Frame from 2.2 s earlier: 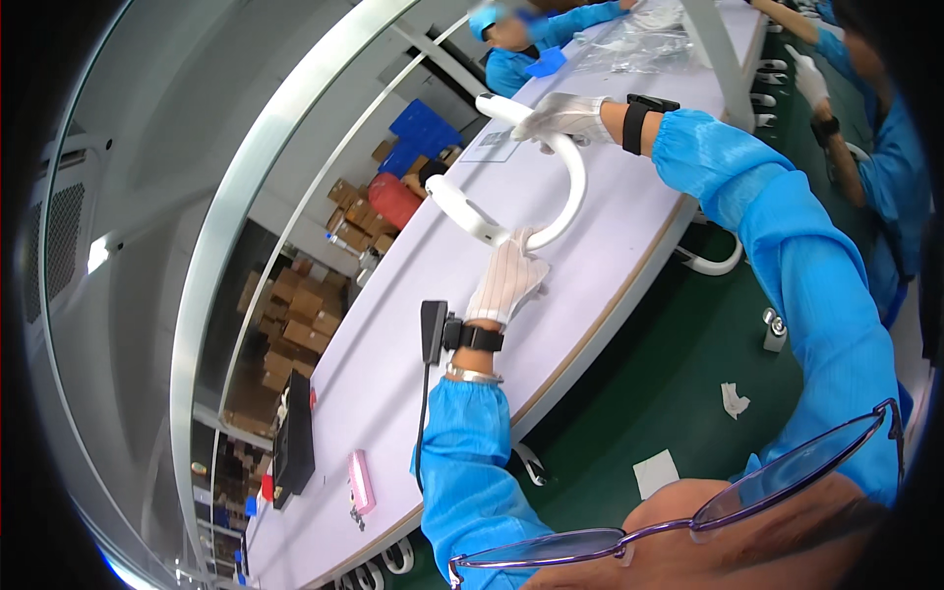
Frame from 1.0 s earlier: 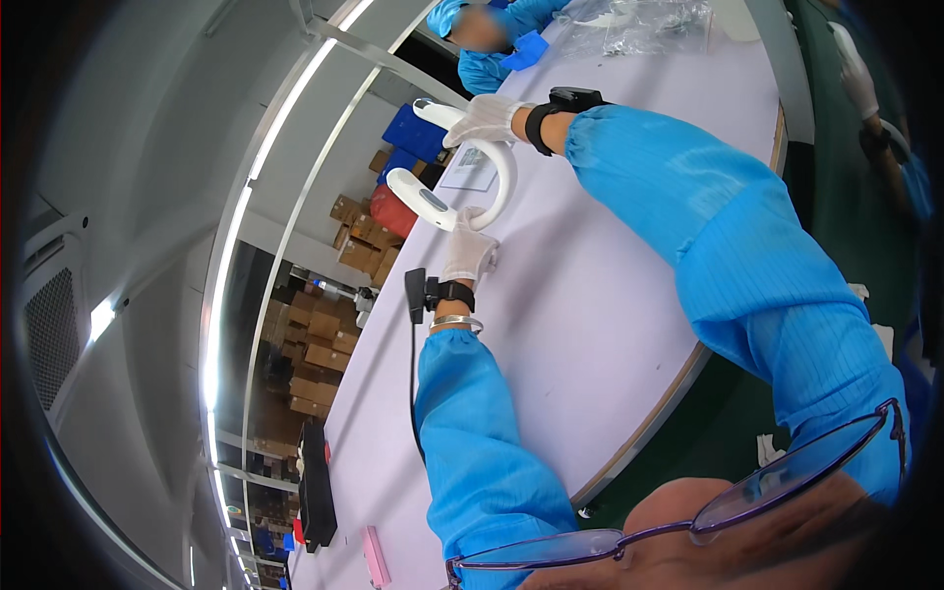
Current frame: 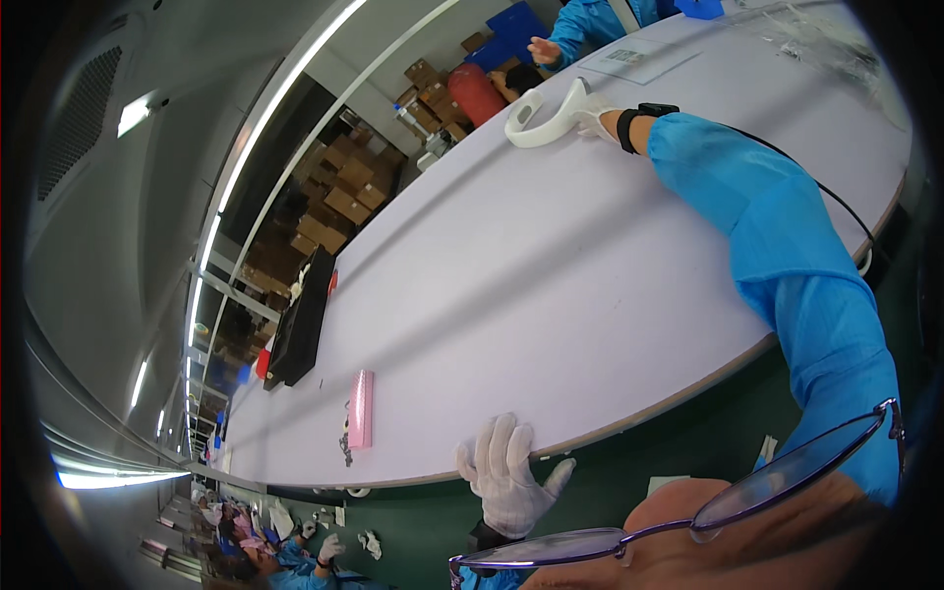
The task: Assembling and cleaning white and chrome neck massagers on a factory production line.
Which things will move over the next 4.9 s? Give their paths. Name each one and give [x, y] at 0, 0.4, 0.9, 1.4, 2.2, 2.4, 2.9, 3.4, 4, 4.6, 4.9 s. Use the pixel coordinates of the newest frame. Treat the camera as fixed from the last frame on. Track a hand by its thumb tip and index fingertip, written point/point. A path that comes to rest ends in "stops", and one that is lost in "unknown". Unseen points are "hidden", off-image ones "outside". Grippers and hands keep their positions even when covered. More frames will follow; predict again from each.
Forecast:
white and chrome neck massager: hidden [423, 479] [423, 479] [423, 479] [423, 479] [423, 479] [449, 472] [502, 579] outside outside outside
crumpled white wiping cloth: hidden [581, 552] [581, 552] [600, 552] [590, 566] [577, 564] [560, 557] [517, 583] outside [530, 583] [524, 578]
left hand: [568, 458]/[524, 426] [449, 523]/[469, 513] [555, 493]/[553, 495] [570, 535]/[570, 526] [487, 492]/[488, 488] [429, 474]/[424, 467] [455, 471]/[447, 463] [537, 547]/[538, 531] [573, 589]/[569, 577] [539, 586]/[508, 578] [522, 588]/[505, 582]
right hand: [567, 111]/[576, 121] [615, 180]/[608, 158] [671, 515]/[674, 518] [617, 564]/[616, 537] [629, 550]/[632, 524] [629, 530]/[630, 518] [618, 530]/[617, 518] [553, 562]/[531, 564] outside/[536, 589] [558, 572]/[541, 568] [545, 572]/[533, 565]

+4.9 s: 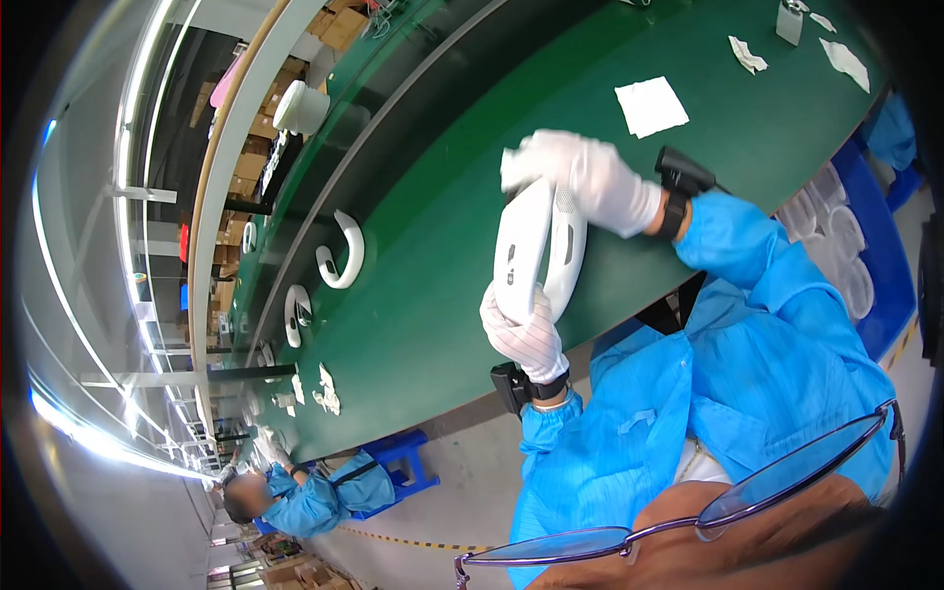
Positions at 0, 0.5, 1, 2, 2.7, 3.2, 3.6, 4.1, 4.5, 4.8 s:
white and chrome neck massager: [531, 258] [494, 260] [479, 245] [539, 319] [568, 323] [470, 304] [419, 276] [367, 170] [427, 48] [432, 60]
crumpled white wiping cloth: [515, 167] [533, 275] [525, 265] [481, 277] [501, 191] [567, 155] [616, 219] [633, 256] [654, 267] [658, 264]
left hand: [532, 285]/[500, 282] [507, 280]/[484, 291] [497, 261]/[477, 266] [532, 285]/[531, 270] [580, 336]/[581, 310] [514, 335]/[499, 290] [449, 274]/[440, 257] [409, 128]/[404, 122] [424, 56]/[419, 49] [413, 53]/[401, 40]
right hand: [549, 180]/[524, 177] [554, 281]/[538, 272] [558, 280]/[525, 267] [542, 290]/[505, 274] [574, 223]/[529, 204] [615, 146]/[585, 128] [655, 208]/[638, 198] [680, 254]/[669, 240] [683, 259]/[673, 250] [678, 253]/[673, 245]

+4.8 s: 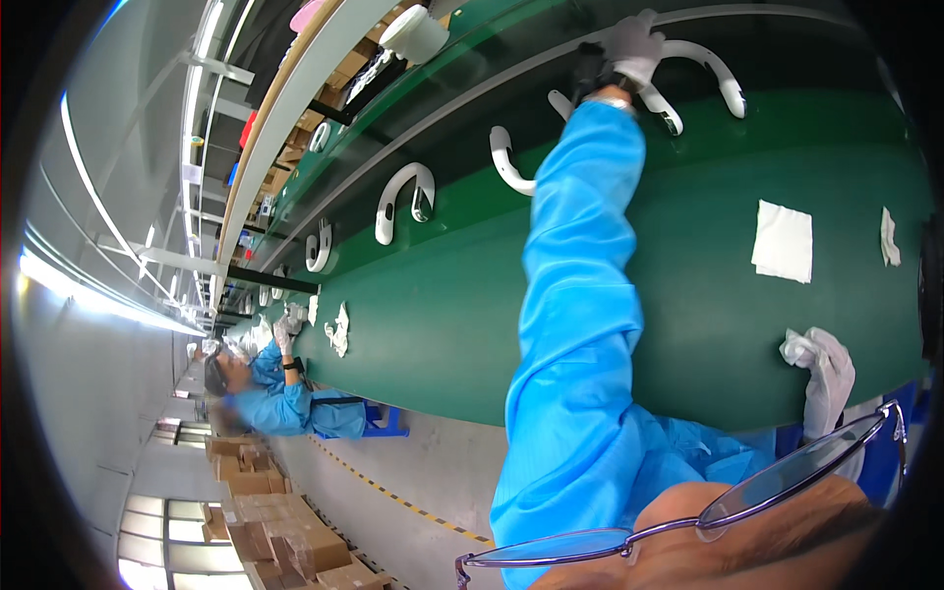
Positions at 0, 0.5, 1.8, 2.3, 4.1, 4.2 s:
white and chrome neck massager: [518, 181] [567, 174] [659, 377] [618, 388] [607, 479] [620, 484]
crumpled white wiping cloth: [798, 350] [808, 327] [691, 359] [695, 403] [616, 413] [673, 371]
left hand: [651, 33]/[640, 13] [521, 179]/[538, 167] [684, 433]/[684, 407] [644, 416]/[648, 363] [614, 492]/[605, 465] [621, 507]/[605, 473]
right hand: [819, 349]/[811, 338] [838, 342]/[826, 308] [693, 362]/[688, 352] [743, 327]/[749, 290] [630, 454]/[631, 442] [668, 410]/[675, 387]

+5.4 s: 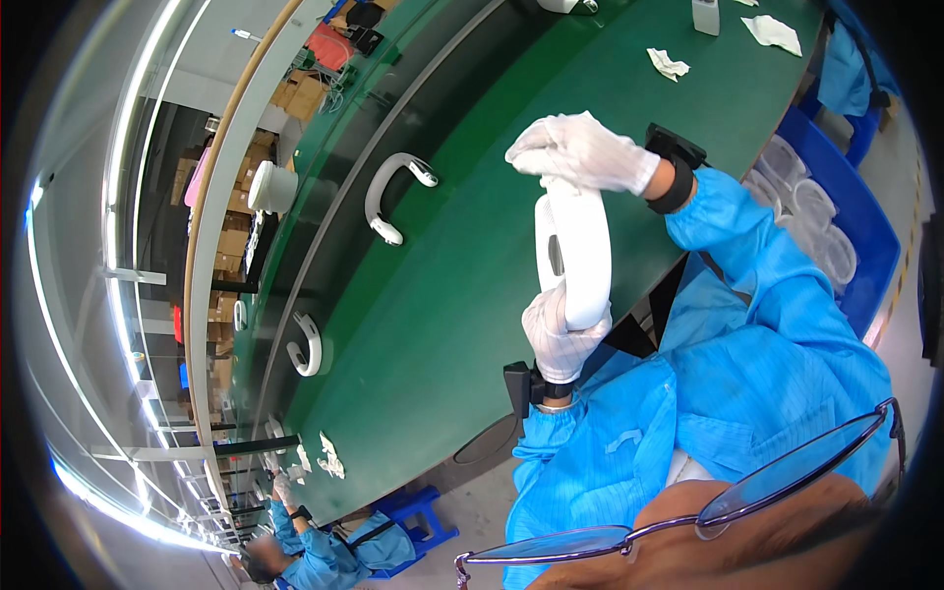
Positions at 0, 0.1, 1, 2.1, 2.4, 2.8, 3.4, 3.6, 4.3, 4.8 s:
white and chrome neck massager: [577, 258] [569, 266] [516, 318] [471, 357] [461, 367] [487, 372] [490, 366] [487, 371] [490, 363] [487, 356]
crumpled white wiping cloth: [534, 162] [529, 181] [499, 208] [489, 370] [473, 368] [501, 321] [483, 369] [492, 381] [499, 356] [499, 346]
left hand: [601, 308]/[571, 281] [594, 299]/[556, 273] [528, 361]/[494, 355] [479, 363]/[453, 337] [437, 361]/[456, 326] [445, 350]/[465, 320] [458, 358]/[471, 337] [458, 362]/[471, 340] [462, 354]/[488, 327] [464, 345]/[482, 322]
right hand: [526, 166]/[516, 161] [529, 212]/[522, 192] [485, 200]/[470, 186] [505, 415]/[485, 386] [513, 429]/[487, 417] [513, 322]/[491, 314] [489, 374]/[480, 356] [497, 383]/[482, 350] [500, 369]/[494, 350] [498, 352]/[495, 346]

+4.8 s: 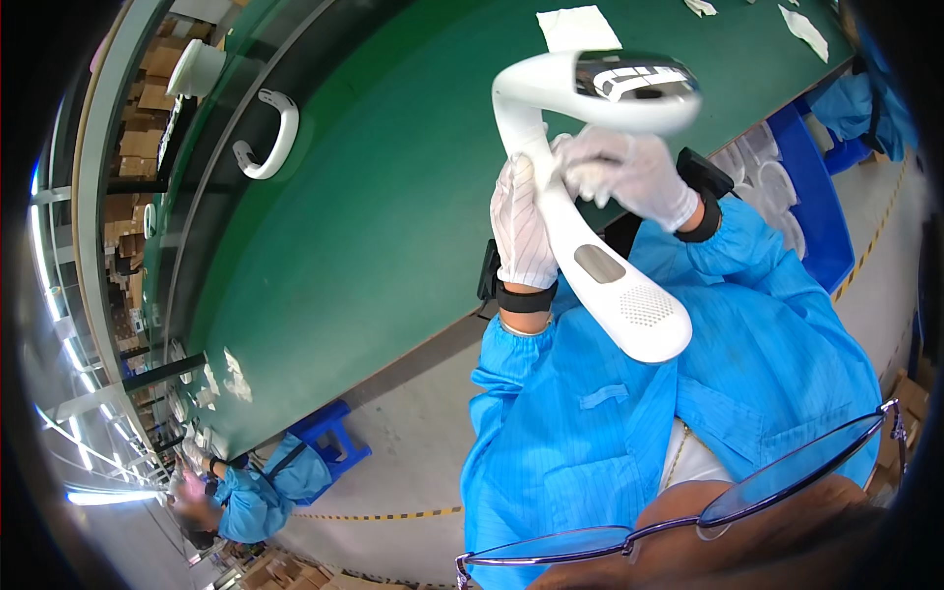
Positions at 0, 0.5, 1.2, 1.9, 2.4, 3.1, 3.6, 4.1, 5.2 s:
white and chrome neck massager: [546, 180] [557, 177] [557, 212] [560, 215] [581, 238] [427, 195] [228, 134] [249, 101] [288, 61]
white and chrome neck massager: [283, 146] [283, 146] [283, 146] [283, 146] [283, 146] [283, 146] [283, 146] [283, 146] outside
crumpled white wiping cloth: [572, 165] [546, 126] [531, 182] [546, 81] [581, 139] [584, 193] [600, 162] [588, 178] [613, 144]
left hand: [520, 156]/[540, 134] [553, 172]/[566, 163] [582, 204]/[568, 182] [586, 217]/[559, 182] [600, 234]/[605, 196] [442, 204]/[443, 173] [216, 132]/[209, 124] [223, 105]/[222, 99] [422, 43]/[401, 22]
right hand: [577, 171]/[567, 163] [552, 158]/[545, 123] [559, 183]/[532, 171] [586, 100]/[559, 84] [595, 162]/[586, 145] [601, 190]/[599, 178] [620, 168]/[616, 159] [605, 188]/[597, 175] [634, 154]/[629, 126]

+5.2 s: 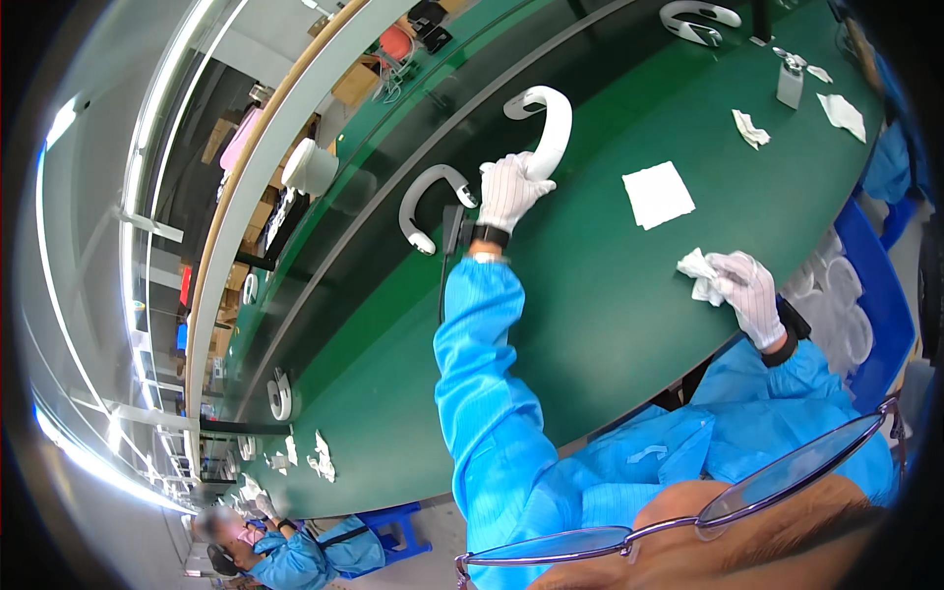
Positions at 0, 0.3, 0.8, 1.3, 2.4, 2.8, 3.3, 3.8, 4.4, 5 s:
white and chrome neck massager: [553, 140] [668, 267] [877, 388] [901, 336] hidden hidden hidden [903, 384] [882, 367] [887, 428]
crumpled white wiping cloth: [701, 276] [708, 265] [765, 313] [842, 302] [820, 338] [853, 255] [806, 314] [802, 343] [792, 343] [849, 269]
left hand: [549, 189]/[529, 168] [612, 266]/[596, 243] [718, 364]/[703, 344] [798, 367]/[792, 348] [790, 363]/[788, 329] [791, 395]/[797, 361] [772, 380]/[770, 346] [772, 387]/[771, 352] [768, 391]/[766, 362] [767, 383]/[767, 360]
right hand: [717, 282]/[712, 259] [725, 255]/[701, 233] [743, 373]/[749, 357] [837, 331]/[836, 293] [804, 365]/[810, 345] [838, 297]/[836, 268] [775, 392]/[778, 368] [790, 377]/[794, 354] [766, 425]/[765, 403] [844, 309]/[831, 296]

